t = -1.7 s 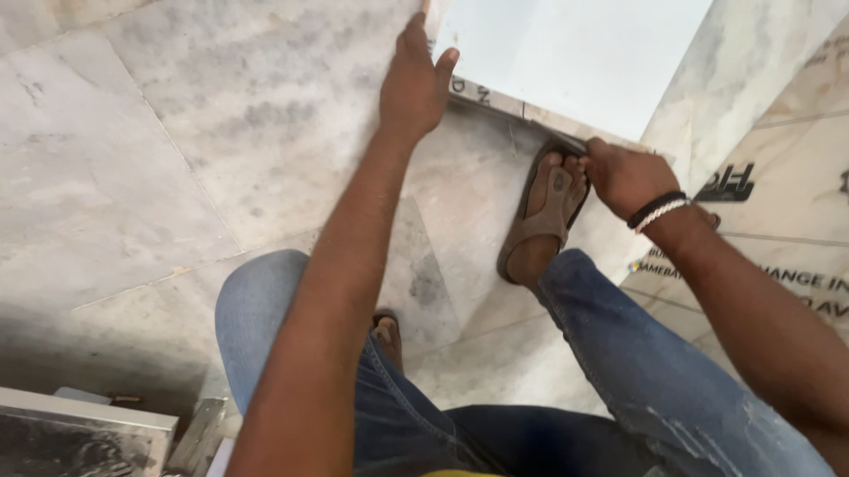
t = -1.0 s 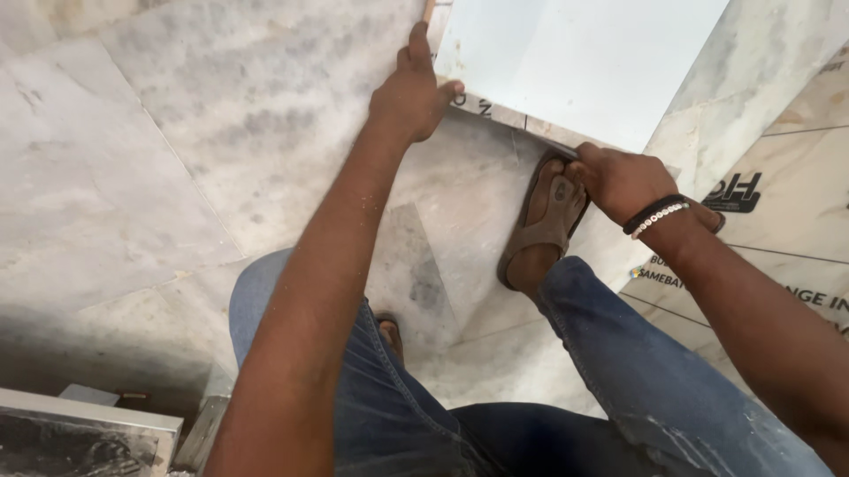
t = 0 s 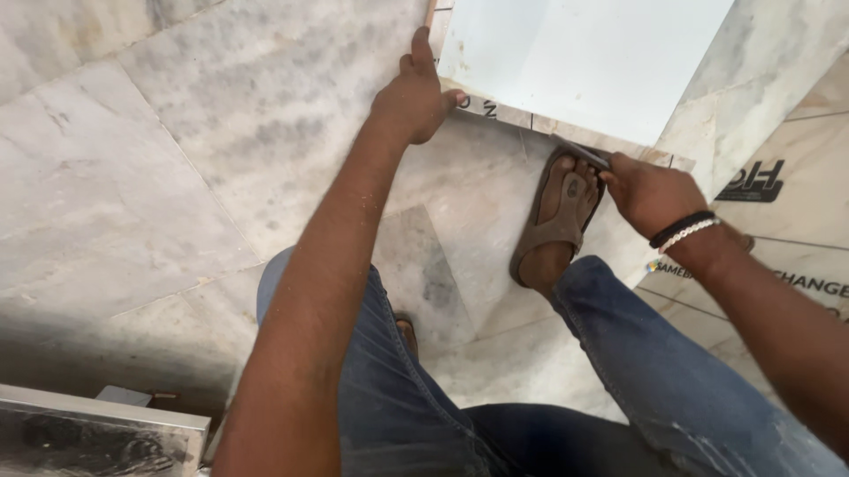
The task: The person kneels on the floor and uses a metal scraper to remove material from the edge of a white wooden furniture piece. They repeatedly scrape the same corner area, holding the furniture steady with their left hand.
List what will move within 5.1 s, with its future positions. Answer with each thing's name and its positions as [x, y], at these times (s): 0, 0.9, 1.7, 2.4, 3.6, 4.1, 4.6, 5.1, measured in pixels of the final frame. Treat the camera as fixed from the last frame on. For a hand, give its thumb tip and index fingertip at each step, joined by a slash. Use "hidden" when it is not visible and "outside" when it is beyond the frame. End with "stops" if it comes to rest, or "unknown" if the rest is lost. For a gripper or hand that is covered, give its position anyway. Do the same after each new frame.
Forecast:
wooden-handled metal chisel: [647, 187] [662, 194] [673, 199] [651, 187] [647, 187] [640, 179] [633, 183] [621, 173]
white wooden cabinet box: [577, 66] [577, 65] [579, 54] [578, 52] [580, 47] stops
right hand: [607, 178]/[619, 177] [621, 184]/[632, 181] [624, 186]/[635, 181] [609, 175]/[621, 173] [598, 174]/[608, 172] [587, 170]/[600, 170] [587, 167]/[594, 166] [571, 168]/[583, 162]

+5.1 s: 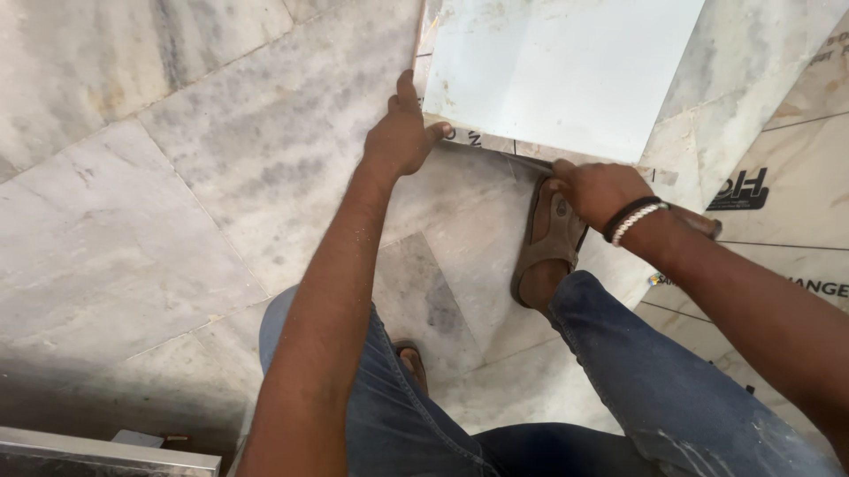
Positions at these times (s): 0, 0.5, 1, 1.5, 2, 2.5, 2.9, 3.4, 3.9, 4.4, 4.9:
wooden-handled metal chisel: [605, 189] [660, 189] [690, 193] [713, 107] [766, 157] [565, 367] [435, 211] [437, 170] [456, 176] [468, 180] [485, 181]
white wooden cabinet box: [557, 76] [554, 71] [557, 78] [545, 28] outside outside outside outside outside outside outside
left hand: [447, 129]/[403, 69] [519, 166]/[523, 130] [524, 169]/[511, 143] [519, 173]/[517, 146] [522, 168]/[527, 141] [512, 165]/[511, 142] [530, 172]/[552, 147] [482, 174]/[464, 146] [492, 172]/[474, 150] [504, 180]/[486, 158] [516, 179]/[497, 158]
right hand: [558, 188]/[568, 181] [632, 168]/[633, 180] [671, 167]/[673, 172] [717, 60]/[701, 66] [787, 119]/[751, 131] [573, 341]/[583, 331] [428, 193]/[438, 205] [432, 151]/[480, 182] [437, 165]/[481, 181] [449, 171]/[485, 184] [460, 175]/[501, 189]

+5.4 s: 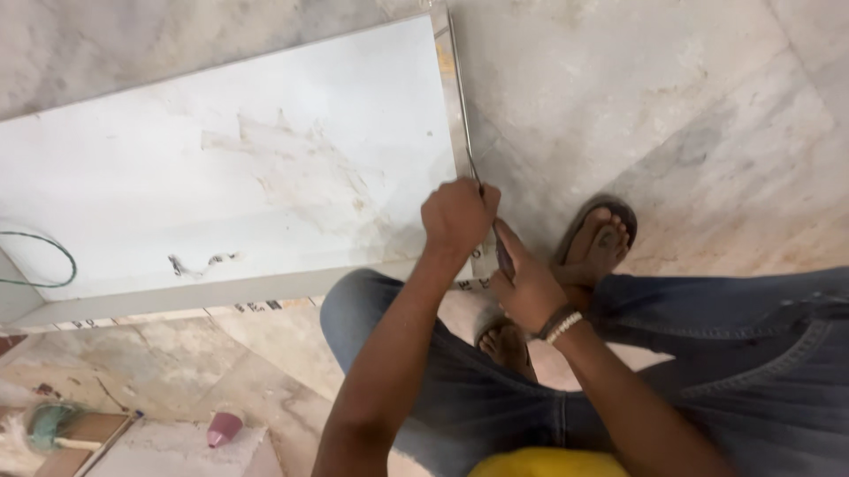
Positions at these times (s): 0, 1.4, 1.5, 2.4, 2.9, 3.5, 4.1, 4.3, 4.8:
wooden-handled metal chisel: [497, 240] [496, 223] [500, 226] [494, 209] [500, 211] [498, 200] [483, 147] [485, 158] [698, 51]
white wooden cabinet box: [239, 183] [240, 189] [240, 187] [236, 180] [227, 185] [212, 204] [204, 199] [206, 202] [215, 209]
left hand: [491, 187]/[477, 207] [485, 171]/[472, 195] [486, 172]/[473, 194] [464, 137]/[456, 174] [458, 141]/[446, 140] [458, 141]/[446, 139] [458, 139]/[447, 138] [458, 139]/[446, 137] [459, 69]/[419, 38]
right hand: [499, 273]/[500, 216] [498, 265]/[502, 206] [498, 259]/[501, 198] [491, 243]/[497, 186] [499, 249]/[501, 190] [492, 233]/[498, 175] [482, 194]/[487, 133] [481, 189]/[485, 127] [700, 103]/[692, 45]

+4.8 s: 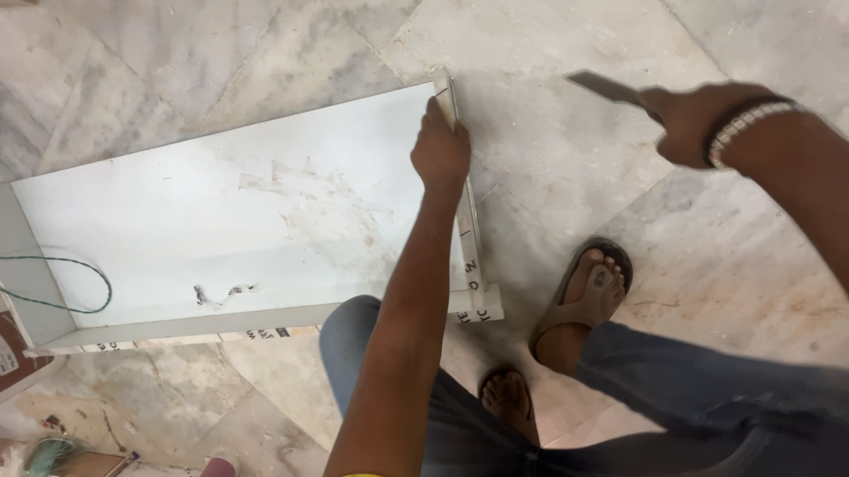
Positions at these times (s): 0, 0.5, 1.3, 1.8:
wooden-handled metal chisel: [657, 106] [624, 227] [637, 223] [620, 202]
white wooden cabinet box: [245, 225] [333, 211] [325, 227] [306, 250]
left hand: [461, 125]/[428, 100] [509, 267]/[494, 245] [496, 313]/[492, 313] [454, 330]/[441, 294]
right hand: [663, 146]/[653, 103] [622, 255]/[614, 232] [634, 251]/[640, 226] [625, 228]/[632, 213]

